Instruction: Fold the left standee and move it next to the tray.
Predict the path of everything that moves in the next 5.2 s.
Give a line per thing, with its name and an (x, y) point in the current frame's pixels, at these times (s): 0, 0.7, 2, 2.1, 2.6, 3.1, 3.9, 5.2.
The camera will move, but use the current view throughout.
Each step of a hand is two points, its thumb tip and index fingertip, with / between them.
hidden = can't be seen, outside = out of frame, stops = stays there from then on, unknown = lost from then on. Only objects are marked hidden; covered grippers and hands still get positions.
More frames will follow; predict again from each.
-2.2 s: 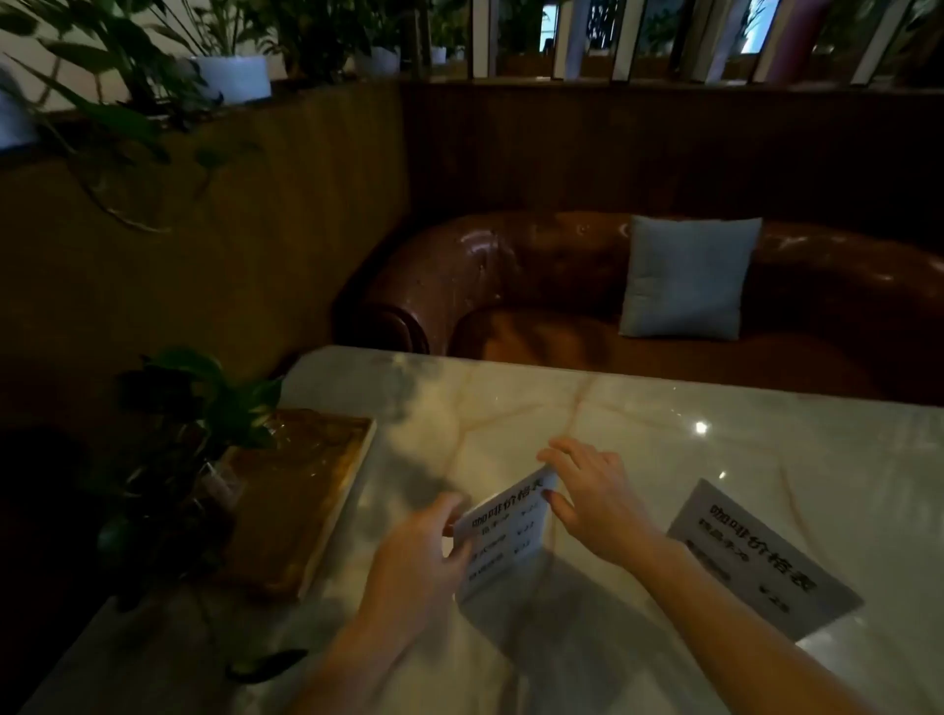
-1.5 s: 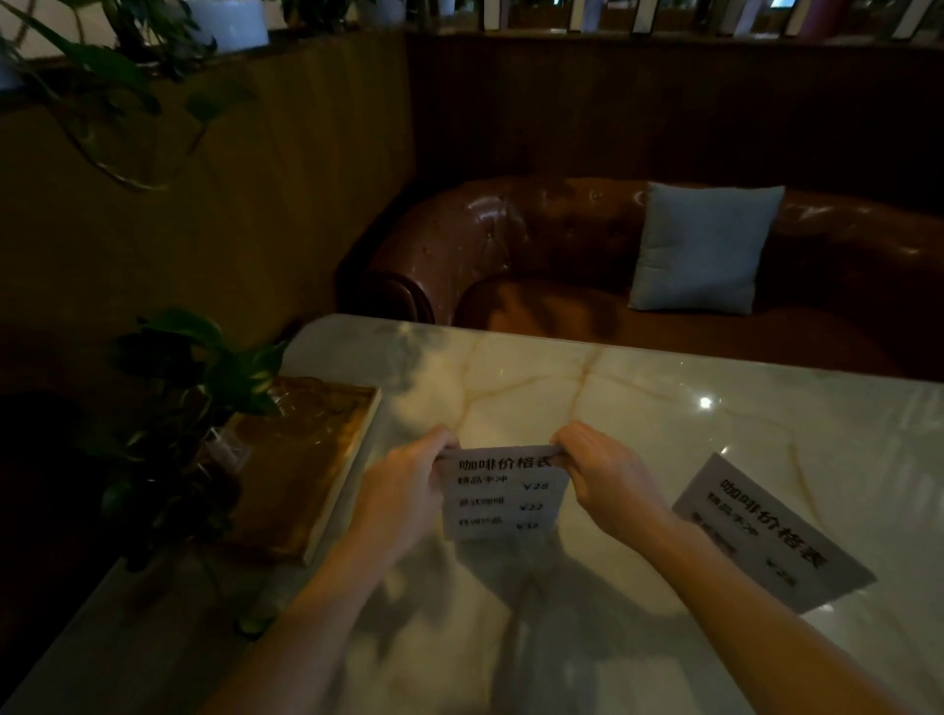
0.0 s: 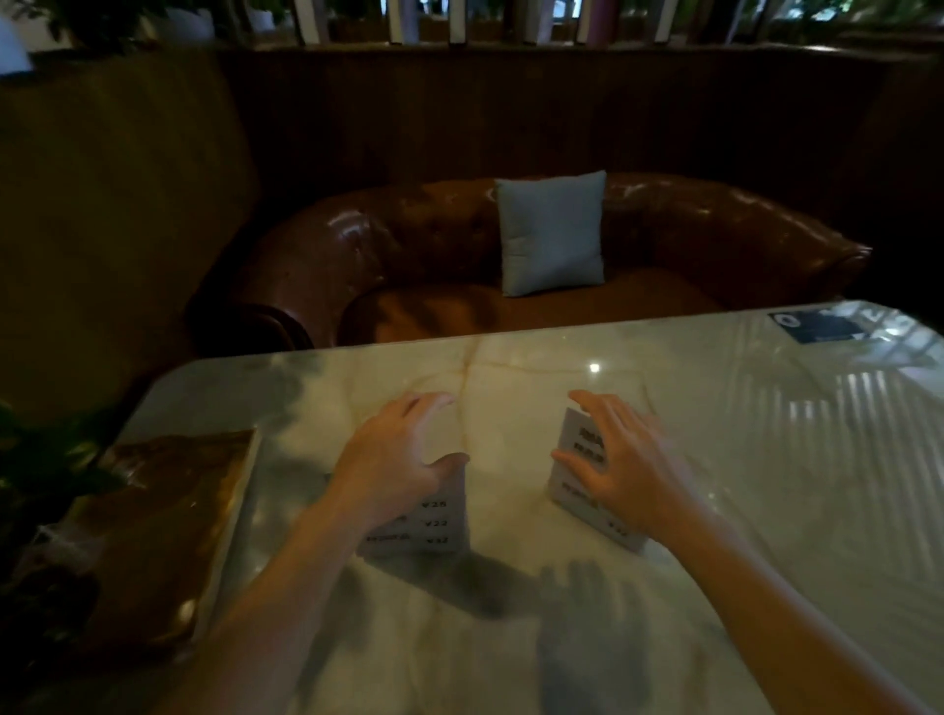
white coffee price standee: (417, 513) (417, 513) (417, 513) (417, 513) (417, 513) (417, 513) (390, 510) (294, 526)
white coffee price standee: (593, 479) (634, 478) (636, 498) (636, 499) (620, 502) stops
left hand: (474, 451)/(459, 389) (592, 440)/(605, 409) (605, 469)/(610, 470) (603, 468)/(611, 468) (540, 449)/(527, 402) (386, 476)/(369, 424) (355, 482)/(357, 478) (283, 559)/(278, 559)
right hand: (552, 453)/(569, 392) (668, 478)/(671, 452) (699, 466)/(685, 469) (700, 466)/(685, 468) (614, 450)/(620, 408) (457, 476)/(456, 427) (430, 471)/(435, 469) (302, 468)/(293, 461)

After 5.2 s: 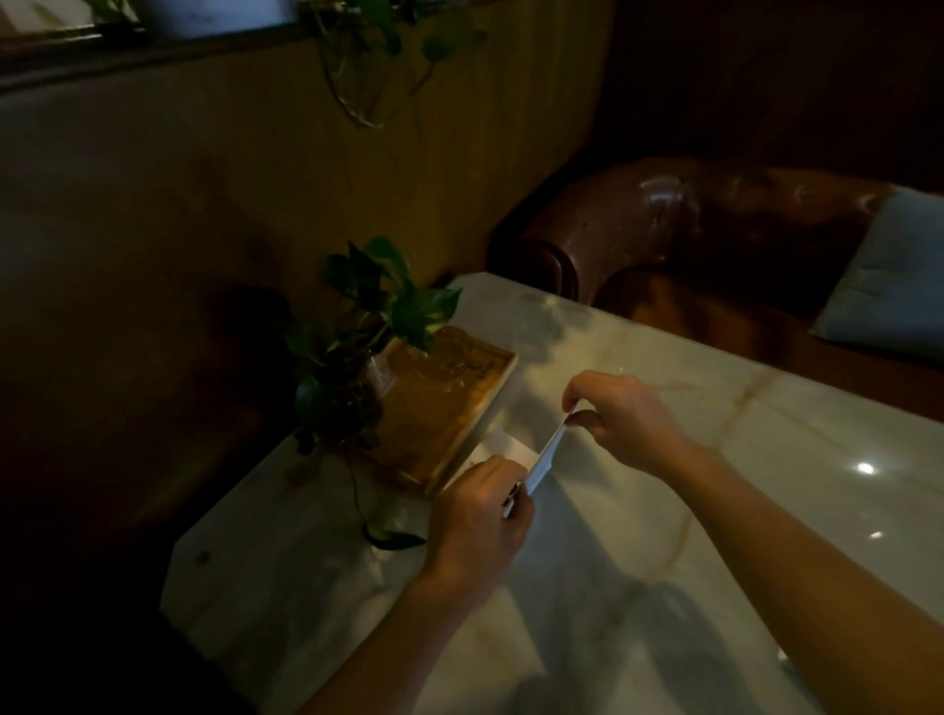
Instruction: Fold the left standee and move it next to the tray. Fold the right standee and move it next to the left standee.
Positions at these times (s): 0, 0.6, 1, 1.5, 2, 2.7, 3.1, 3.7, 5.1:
white coffee price standee: (540, 464) (514, 445) (517, 447) (530, 442) (521, 460) stops
white coffee price standee: outside outside outside outside outside outside outside (898, 538) (584, 344)
left hand: (530, 490)/(528, 488) (506, 471)/(498, 460) (509, 467)/(503, 450) (561, 467)/(544, 405) (712, 518)/(708, 435) (889, 671)/(872, 586) (889, 647)/(919, 647) (764, 498)/(749, 512) (564, 347)/(556, 356)
right hand: (569, 419)/(566, 408) (537, 403)/(530, 391) (540, 402)/(526, 390) (616, 413)/(612, 356) outside outside outside (895, 525)/(890, 513) (596, 334)/(583, 323)

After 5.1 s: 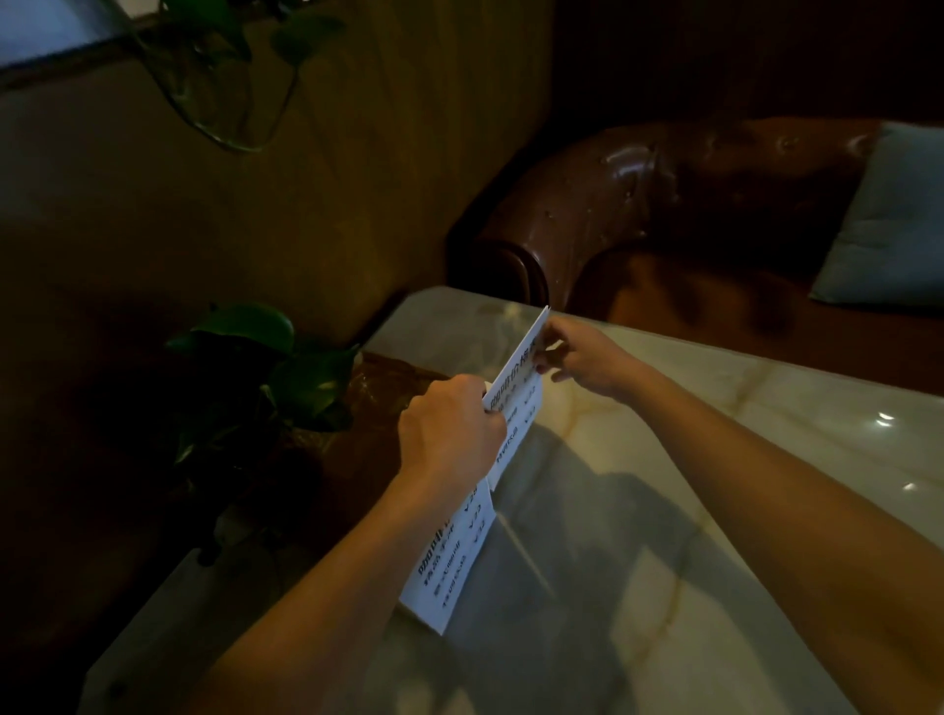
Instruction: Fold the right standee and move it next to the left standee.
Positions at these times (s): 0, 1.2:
left hand: (498, 396)/(488, 411) (513, 410)/(500, 424)

